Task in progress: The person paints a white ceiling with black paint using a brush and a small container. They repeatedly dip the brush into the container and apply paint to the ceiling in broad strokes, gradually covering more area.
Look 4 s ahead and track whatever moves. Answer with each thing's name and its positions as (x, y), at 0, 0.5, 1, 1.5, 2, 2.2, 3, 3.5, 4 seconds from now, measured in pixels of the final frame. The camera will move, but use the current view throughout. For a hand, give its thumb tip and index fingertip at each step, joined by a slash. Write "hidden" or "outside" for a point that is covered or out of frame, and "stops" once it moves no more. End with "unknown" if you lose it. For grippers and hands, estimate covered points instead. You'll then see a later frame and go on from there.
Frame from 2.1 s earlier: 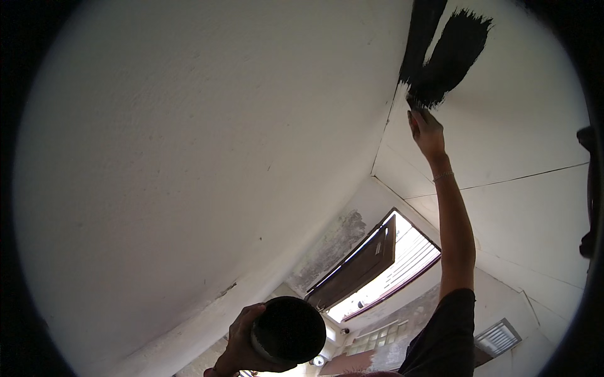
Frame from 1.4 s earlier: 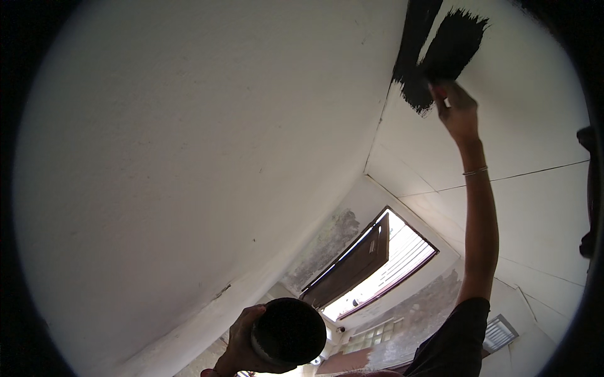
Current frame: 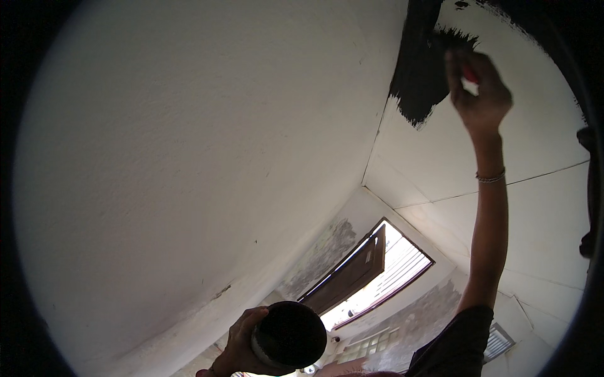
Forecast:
small round container of black paint: (289, 336) (297, 336) (299, 340) (300, 345) (299, 347) (304, 346) (300, 345) (301, 343) (305, 344)
paintbrush with red-tipped handle: (456, 57) (482, 7) (437, 76) (445, 64) (414, 109) (459, 55) (431, 79) (421, 90) (424, 97)
left hand: (289, 372)/(267, 311) (294, 369)/(274, 311) (296, 368)/(278, 315) (295, 373)/(279, 320) (295, 374)/(280, 322) (299, 374)/(281, 320) (301, 372)/(279, 319) (299, 368)/(278, 319) (301, 370)/(285, 318)
right hand: (446, 56)/(455, 54) outside (432, 89)/(428, 76) (431, 79)/(425, 64) (411, 123)/(410, 117) (451, 59)/(456, 54) (420, 94)/(418, 79) (413, 103)/(408, 92) (416, 115)/(415, 104)

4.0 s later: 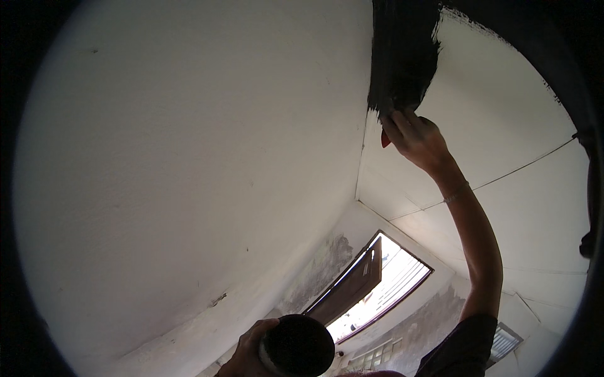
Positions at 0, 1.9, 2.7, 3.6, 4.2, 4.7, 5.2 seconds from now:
small round container of black paint: (297, 346) (298, 346) (300, 347) (304, 345) (308, 346) stops
paintbrush with red-tipped handle: (396, 107) (427, 56) (432, 50) (467, 52) (482, 54) (491, 66) (456, 48)
left hand: (295, 373)/(277, 321) (280, 331)/(266, 316) outside/(277, 313) (298, 375)/(285, 311) unknown
right hand: (390, 124)/(387, 114) (409, 82)/(407, 70) (419, 71)/(412, 57) (453, 73)/(450, 62) (475, 75)/(470, 59) (487, 91)/(485, 74) (448, 74)/(442, 59)

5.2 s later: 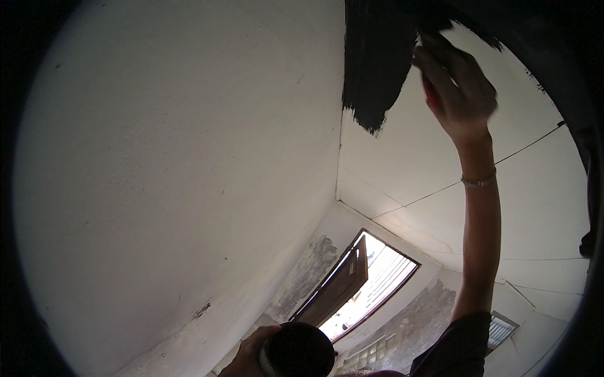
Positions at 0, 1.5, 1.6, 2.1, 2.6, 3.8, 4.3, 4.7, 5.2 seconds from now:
small round container of black paint: (297, 352) (294, 357) (293, 354) (291, 327) (299, 332) (304, 330) (318, 344) (325, 342) (324, 343)
paintbrush with red-tipped handle: (431, 40) hidden (443, 49) (339, 300) (316, 318) (318, 307) (337, 325) (342, 326) (353, 337)
left hand: (288, 370)/(273, 318) outside/(275, 329) outside/(275, 328) (295, 352)/(273, 305) (303, 359)/(284, 310) (302, 365)/(281, 303) (317, 371)/(306, 318) (321, 369)/(318, 315) (321, 369)/(316, 317)
right hand: (423, 67)/(416, 52) outside (440, 40)/(444, 27) (371, 288)/(374, 278) (309, 316)/(314, 306) (358, 338)/(349, 329) (332, 324)/(339, 317) (340, 327)/(351, 321) (356, 345)/(371, 335)

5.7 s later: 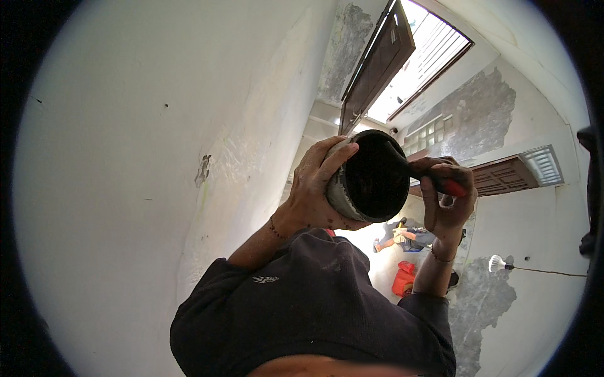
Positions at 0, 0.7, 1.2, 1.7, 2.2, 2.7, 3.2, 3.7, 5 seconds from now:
small round container of black paint: (368, 177) (361, 166) (353, 157) (348, 159) (335, 150) (336, 159) (338, 161) (338, 159) (348, 168)
paintbrush with red-tipped handle: (412, 171) (417, 177) (426, 154) (409, 150) (391, 148) (391, 152) (402, 155) (398, 164) (420, 166)
left hand: (369, 219)/(358, 142) (366, 207)/(344, 132) (362, 203)/(332, 129) (354, 195)/(324, 132) (331, 201)/(305, 121) (342, 195)/(309, 133) (345, 200)/(314, 134) (344, 203)/(310, 135) (357, 211)/(322, 141)
right hand: (420, 175)/(435, 166) (446, 196)/(468, 186) (481, 166)/(485, 156) (440, 151)/(446, 140) (420, 141)/(428, 133) (418, 145)/(425, 135) (442, 151)/(450, 138) (440, 162)/(452, 148) (444, 159)/(449, 132)

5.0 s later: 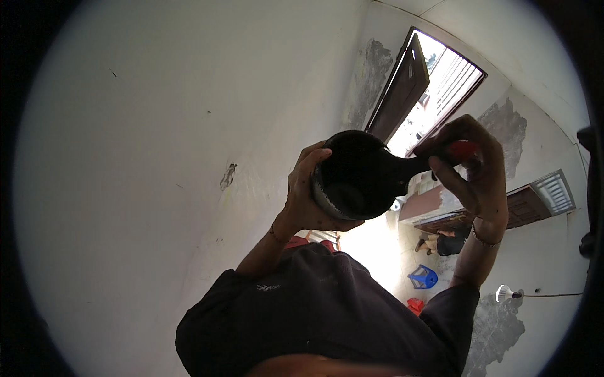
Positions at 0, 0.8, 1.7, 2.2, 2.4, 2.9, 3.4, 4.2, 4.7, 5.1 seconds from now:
small round container of black paint: (352, 176) (359, 173) (330, 157) (313, 164) (313, 168) (300, 187) (297, 190) (295, 189) (301, 191) (304, 193)
paintbrush with red-tipped handle: (408, 168) (394, 168) (403, 99) (428, 7) outside outside outside outside hidden hidden
left hand: (360, 218)/(330, 149) (366, 214)/(345, 147) (343, 199)/(301, 136) (329, 201)/(282, 146) (327, 207)/(279, 150) (314, 220)/(264, 172) (313, 224)/(266, 176) (313, 223)/(264, 176) (320, 227)/(268, 177) (323, 231)/(272, 178)
right hand: (428, 161)/(431, 139) (405, 159)/(409, 150) (460, 120)/(449, 110) (464, 46)/(463, 36) outside outside outside outside unknown

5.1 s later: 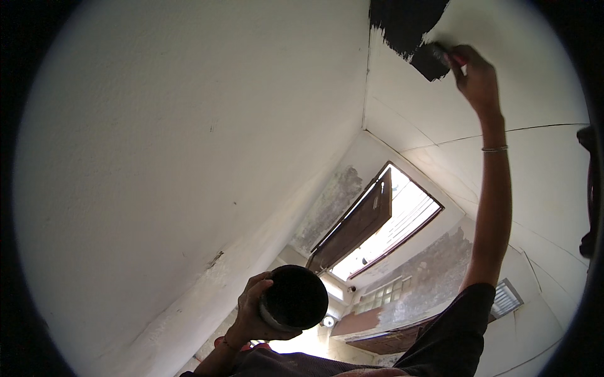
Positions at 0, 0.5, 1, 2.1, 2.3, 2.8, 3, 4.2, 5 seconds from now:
paintbrush with red-tipped handle: (444, 56) (458, 48) (515, 37) (426, 77) (420, 75) (421, 67) (409, 69) (459, 27) (433, 69)
left hand: (298, 331)/(274, 281) (301, 333)/(280, 283) (304, 337)/(285, 286) (294, 337)/(269, 287) (294, 337)/(268, 286) (293, 336)/(267, 285) (293, 337)/(268, 285) (297, 341)/(275, 289) (297, 343)/(274, 291)
right hand: (448, 55)/(450, 50) (461, 41)/(465, 36) (503, 54)/(496, 38) (418, 87)/(420, 87) (416, 85)/(416, 86) (421, 83)/(418, 78) (409, 80)/(407, 79) (454, 18)/(465, 19) (423, 79)/(424, 82)

